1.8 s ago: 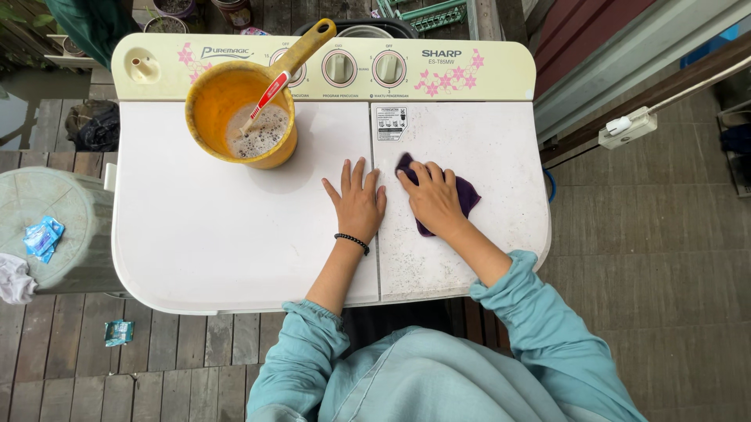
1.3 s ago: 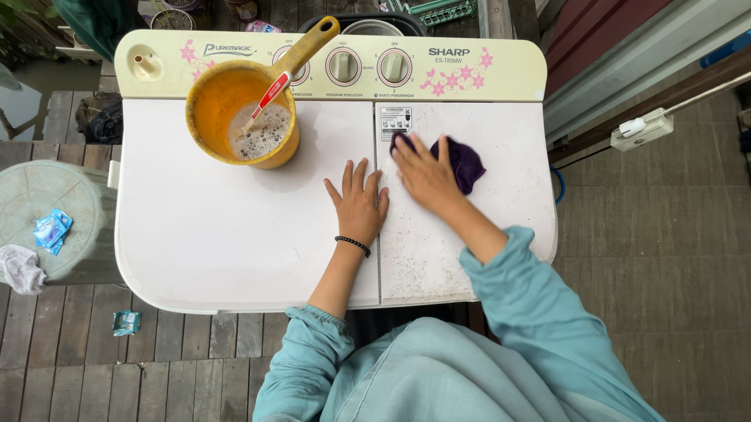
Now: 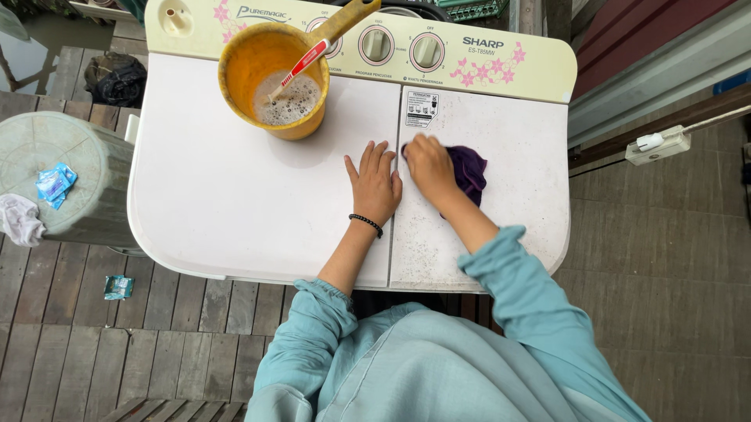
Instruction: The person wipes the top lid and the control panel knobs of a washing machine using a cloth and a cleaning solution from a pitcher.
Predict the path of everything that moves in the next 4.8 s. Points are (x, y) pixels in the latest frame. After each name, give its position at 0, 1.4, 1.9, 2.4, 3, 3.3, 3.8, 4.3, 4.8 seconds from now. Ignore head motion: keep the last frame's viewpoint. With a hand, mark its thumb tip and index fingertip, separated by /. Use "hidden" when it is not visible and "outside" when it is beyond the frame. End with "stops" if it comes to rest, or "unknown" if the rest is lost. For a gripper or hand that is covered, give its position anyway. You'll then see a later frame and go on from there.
purple cloth: (455, 173) (455, 169) (461, 175) (462, 182) (464, 179) (469, 176) (469, 174) (463, 187) (494, 158)
right hand: (408, 152)/(410, 156) (401, 141)/(404, 143) (412, 156)/(411, 160) (410, 176)/(412, 175) (408, 173)/(408, 172) (414, 147)/(416, 149) (419, 135)/(420, 135) (412, 204)/(411, 205) (441, 144)/(438, 143)

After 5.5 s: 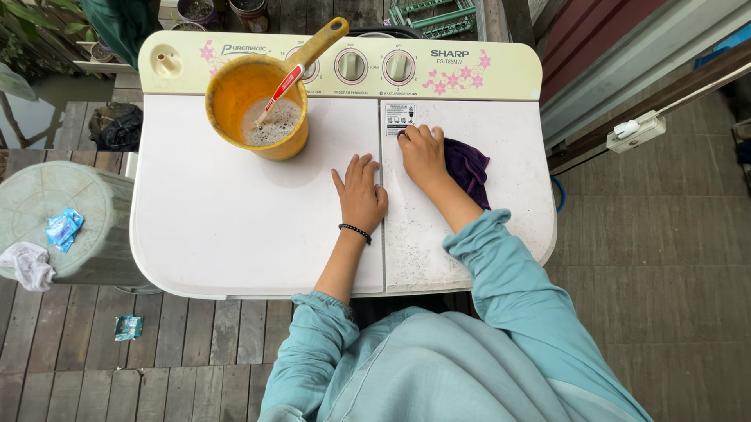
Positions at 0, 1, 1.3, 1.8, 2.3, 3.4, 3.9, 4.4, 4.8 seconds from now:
purple cloth: (458, 166) (462, 164) (507, 172) (437, 151) (535, 174) (508, 174) (537, 168) (501, 199) (517, 131)
left hand: (374, 190)/(377, 166) (374, 189)/(373, 165) (380, 181)/(372, 163) (389, 179)/(381, 159) (393, 171)/(377, 154) (397, 169)/(383, 153) (395, 170)/(381, 152) (395, 170)/(381, 152) (391, 175)/(378, 158)
right hand: (406, 144)/(401, 138) (421, 127)/(414, 111) (496, 130)/(501, 109) (384, 145)/(377, 123) (507, 130)/(521, 111) (473, 145)/(482, 121) (511, 137)/(517, 117) (457, 209)/(444, 186) (472, 115)/(472, 92)

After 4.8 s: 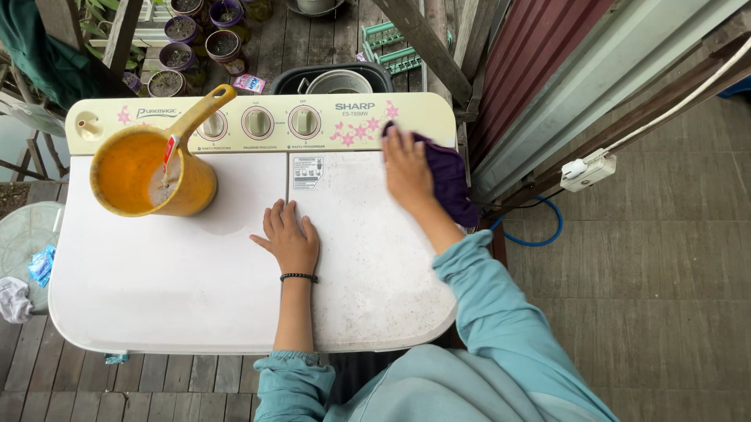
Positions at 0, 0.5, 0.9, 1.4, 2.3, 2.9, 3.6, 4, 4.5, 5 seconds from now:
purple cloth: (437, 173) (458, 148) (454, 159) (408, 124) (380, 186) (407, 159) (423, 111) (350, 152) (353, 153) (373, 139)
left hand: (305, 221)/(292, 205) (306, 222)/(293, 206) (308, 215)/(298, 203) (408, 197)/(374, 156) (353, 200)/(359, 186) (352, 190)/(338, 166) (338, 182)/(318, 162) stops
right hand: (388, 159)/(388, 135) (424, 137)/(432, 109) (430, 156)/(416, 130) (418, 89)/(422, 52) (376, 208)/(409, 149) (403, 177)/(411, 158) (414, 125)/(430, 97) (353, 172)/(349, 141) (351, 173)/(349, 148) (373, 158)/(371, 131)

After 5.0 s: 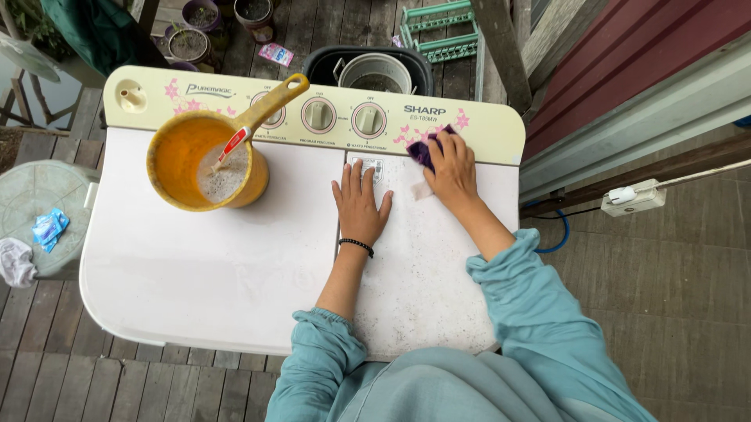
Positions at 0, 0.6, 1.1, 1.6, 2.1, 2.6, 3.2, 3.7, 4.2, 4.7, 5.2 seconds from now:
purple cloth: (429, 150) (424, 158) (429, 139) (498, 159) (415, 153) (430, 129) (489, 126) (400, 153) (435, 159) (312, 185) (496, 156)
yellow plastic pitcher with a brush in it: (205, 163) (205, 163) (205, 163) (205, 163) (205, 163) (205, 163) (205, 163) (212, 166) (161, 174) (131, 183) (131, 183)
left hand: (389, 193)/(370, 170) (389, 195)/(371, 171) (390, 197)/(371, 174) (390, 198)/(372, 175) (388, 200)/(371, 175) (387, 200)/(365, 172) (351, 202)/(343, 183) (193, 176)/(176, 158) (120, 205)/(111, 179) (145, 187)/(122, 166) (283, 177)/(272, 158)
right hand: (426, 170)/(430, 142) (421, 177)/(425, 149) (424, 156)/(433, 124) (484, 168)/(512, 152) (411, 175)/(418, 141) (414, 145)/(431, 116) (475, 137)/(501, 115) (393, 170)/(405, 134) (422, 170)/(446, 148) (312, 203)/(313, 174) (483, 163)/(512, 146)

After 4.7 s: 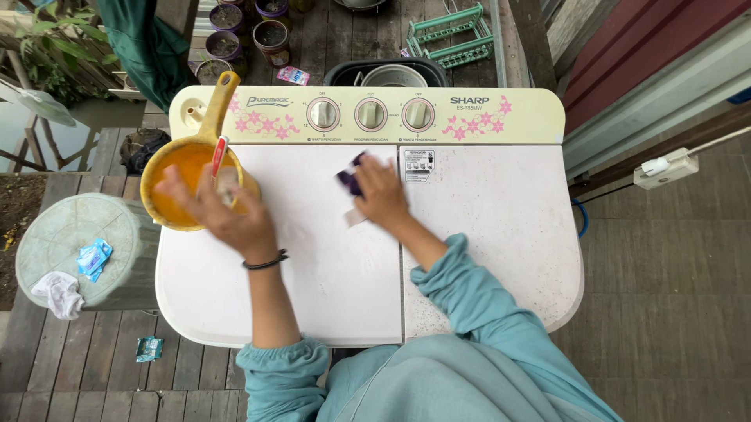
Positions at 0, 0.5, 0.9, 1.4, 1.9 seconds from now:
purple cloth: (358, 179) (526, 135) (465, 111) (460, 124) (440, 142)
left hand: (226, 185)/(209, 165) (332, 173)/(321, 156) (331, 171)/(313, 154) (332, 172)/(314, 155) (361, 166)/(348, 142)
right hand: (359, 196)/(358, 168) (514, 143)/(541, 124) (458, 126)/(468, 97) (453, 134)/(461, 102) (431, 150)/(434, 122)

